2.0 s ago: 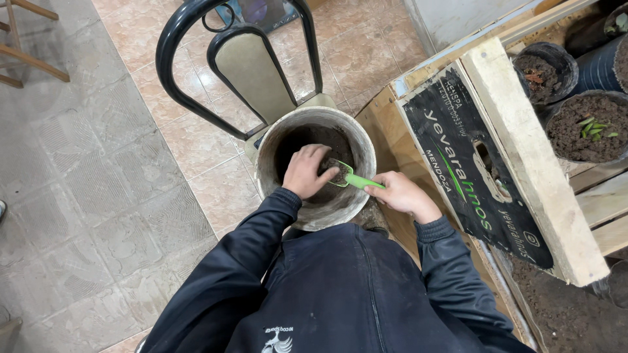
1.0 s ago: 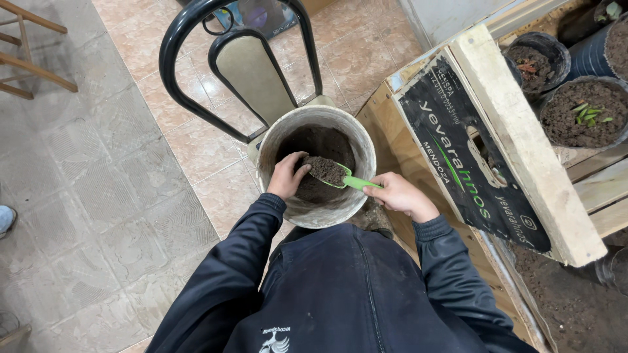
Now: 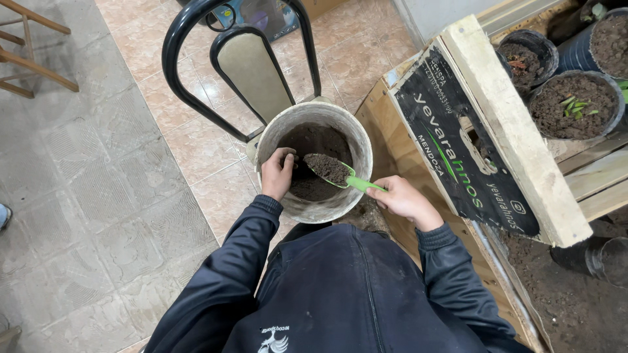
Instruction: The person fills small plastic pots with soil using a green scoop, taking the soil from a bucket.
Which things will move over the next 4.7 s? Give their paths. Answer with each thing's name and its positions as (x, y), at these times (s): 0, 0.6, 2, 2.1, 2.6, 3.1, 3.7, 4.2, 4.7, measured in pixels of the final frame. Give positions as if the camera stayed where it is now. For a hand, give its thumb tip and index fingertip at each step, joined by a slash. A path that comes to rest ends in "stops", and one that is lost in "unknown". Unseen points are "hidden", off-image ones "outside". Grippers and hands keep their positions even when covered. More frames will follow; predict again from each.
green scoop: (347, 178) (356, 176) (350, 162) (351, 163) (348, 176) (415, 255) outside outside outside
small black plastic pot: (596, 259) (596, 259) (596, 259) (596, 259) (596, 259) (596, 259) (596, 259) (583, 242) (572, 245)
left hand: (288, 154)/(294, 151) (305, 152)/(312, 149) (290, 172)/(300, 170) (285, 170)/(299, 167) (269, 163)/(290, 157) (403, 230)/(415, 222) outside (574, 229)/(542, 230) (555, 230)/(534, 235)
right hand: (370, 189)/(376, 201) (380, 188)/(377, 194) (398, 130)/(382, 143) (398, 130)/(384, 146) (407, 167)/(394, 177) (482, 272)/(462, 270) outside outside outside

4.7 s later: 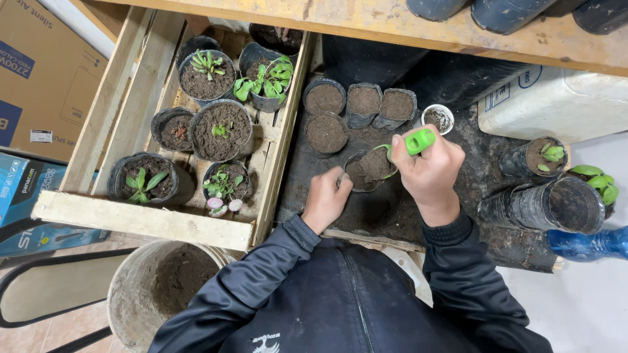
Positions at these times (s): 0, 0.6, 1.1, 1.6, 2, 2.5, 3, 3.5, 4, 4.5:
green scoop: (392, 154) (400, 167) (425, 174) (410, 180) (407, 186) (404, 189) (405, 184) (404, 187) (402, 182) (400, 184)
small black plastic pot: (362, 173) (363, 185) (361, 187) (360, 189) (358, 186) (357, 186) (357, 179) (354, 176) stops
left hand: (344, 176)/(340, 191) (344, 186)/(341, 200) (342, 189)/(331, 202) (347, 200)/(345, 216) (339, 185)/(334, 200) (340, 186)/(330, 205) (341, 188)/(339, 203) (336, 172)/(332, 190) (339, 183)/(339, 201) (332, 172)/(327, 191)
right hand: (399, 130)/(403, 146) (397, 147)/(406, 165) (487, 154)/(479, 155) (458, 163)/(446, 172) (452, 166)/(440, 177) (452, 173)/(437, 182) (455, 175)/(444, 181) (450, 173)/(434, 182) (449, 175)/(436, 181) (447, 171)/(432, 180)

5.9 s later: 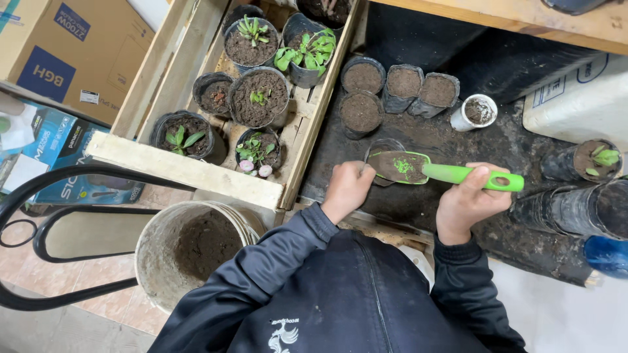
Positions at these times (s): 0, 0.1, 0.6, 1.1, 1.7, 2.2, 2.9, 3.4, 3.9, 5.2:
small black plastic pot: (385, 162) (386, 163) (381, 162) (381, 165) (377, 163) (373, 162) (372, 162) (375, 167) (373, 167) (377, 173)
left hand: (367, 166)/(365, 182) (369, 170)/(367, 189) (365, 159)/(361, 173) (361, 166)/(358, 182) (357, 162)/(354, 176) (355, 154)/(345, 172) (356, 160)/(346, 177) (356, 162)/(348, 179) (354, 157)/(345, 175) (359, 171)/(349, 186)
right hand: (484, 164)/(471, 170) (488, 167)/(474, 172) (486, 169)/(477, 171) (472, 167)/(467, 169) (480, 163)/(466, 169) (468, 165)/(457, 172) (475, 168)/(465, 175) (479, 161)/(474, 167) (472, 161)/(461, 172) (483, 161)/(466, 167)

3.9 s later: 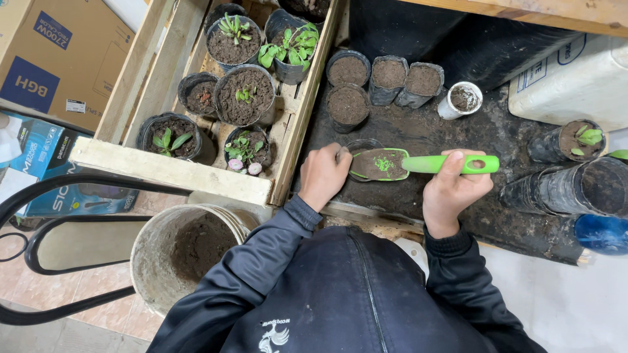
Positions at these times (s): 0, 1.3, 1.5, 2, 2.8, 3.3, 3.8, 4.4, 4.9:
small black plastic pot: (363, 160) (368, 166) (368, 165) (367, 166) (367, 166) (363, 163) (366, 163) (375, 158) (377, 159)
left hand: (344, 151)/(336, 170) (350, 165)/(341, 180) (350, 162)/(336, 181) (350, 160)/(340, 177) (347, 155)/(340, 172) (344, 148)/(337, 169) (345, 159)/(339, 178) (363, 155)/(349, 175) (359, 163)/(354, 180)
right hand: (458, 149)/(449, 160) (469, 147)/(453, 155) (464, 148)/(449, 156) (457, 151)/(445, 158) (457, 156)/(446, 158) (448, 155)/(436, 161) (457, 147)/(447, 151) (458, 151)/(448, 155) (459, 149)/(452, 153)

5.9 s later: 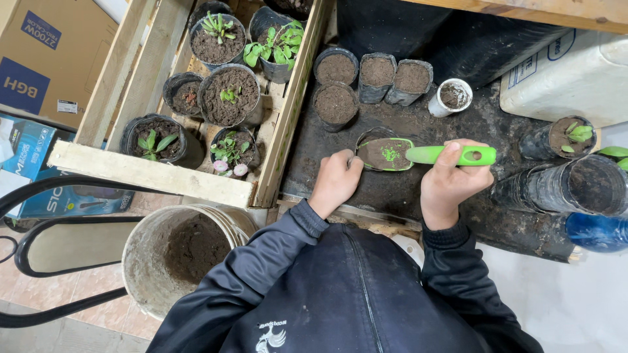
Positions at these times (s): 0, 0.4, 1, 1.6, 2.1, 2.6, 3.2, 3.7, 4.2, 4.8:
green scoop: (414, 155) (417, 157) (417, 156) (424, 151) (469, 174) (360, 227) (191, 253) (249, 248) (249, 257) (215, 265)
small black plastic pot: (376, 149) (377, 148) (376, 151) (371, 150) (372, 163) stops
left hand: (355, 157)/(350, 174) (358, 145)/(354, 159) (360, 145)/(349, 163) (353, 151)/(348, 168) (356, 174)/(341, 190) (294, 245)/(291, 248) (183, 294)/(176, 283) (191, 295)/(184, 285) (190, 297)/(183, 287) (196, 260)/(190, 251)
right hand: (459, 140)/(451, 148) (460, 143)/(451, 150) (464, 141)/(452, 150) (471, 139)/(462, 145) (570, 176)/(528, 177) (419, 214)/(408, 197) (194, 255)/(195, 247) (259, 240)/(262, 238) (258, 257)/(265, 252) (230, 264)/(227, 263)

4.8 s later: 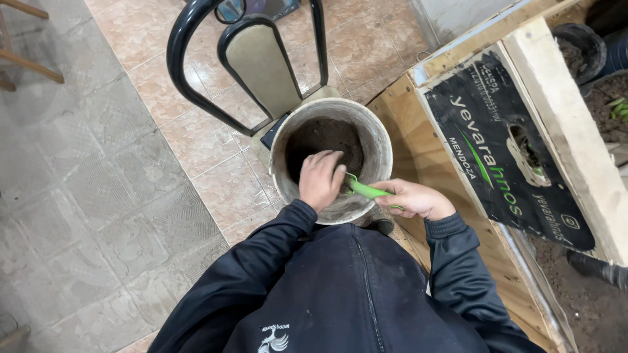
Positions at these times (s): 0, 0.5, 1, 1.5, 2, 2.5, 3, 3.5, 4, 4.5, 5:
green scoop: (356, 185) (369, 184) (368, 184) (372, 191) (457, 274) outside outside outside outside outside outside
small black plastic pot: (594, 267) (594, 267) (594, 267) (594, 267) (594, 267) (594, 267) (613, 253) (612, 256) (609, 253) (609, 248) (608, 247)
left hand: (344, 165)/(342, 152) (317, 139)/(314, 137) (327, 157)/(329, 147) (322, 145)/(331, 146) (404, 214)/(402, 211) outside (598, 234)/(567, 235) (593, 237)/(569, 240) (579, 236)/(560, 239) (598, 227)/(569, 222) (583, 237)/(558, 241)
right hand: (376, 200)/(363, 192) (388, 195)/(382, 185) (389, 194)/(384, 186) (394, 203)/(388, 193) (520, 329)/(475, 281) outside outside outside outside outside outside

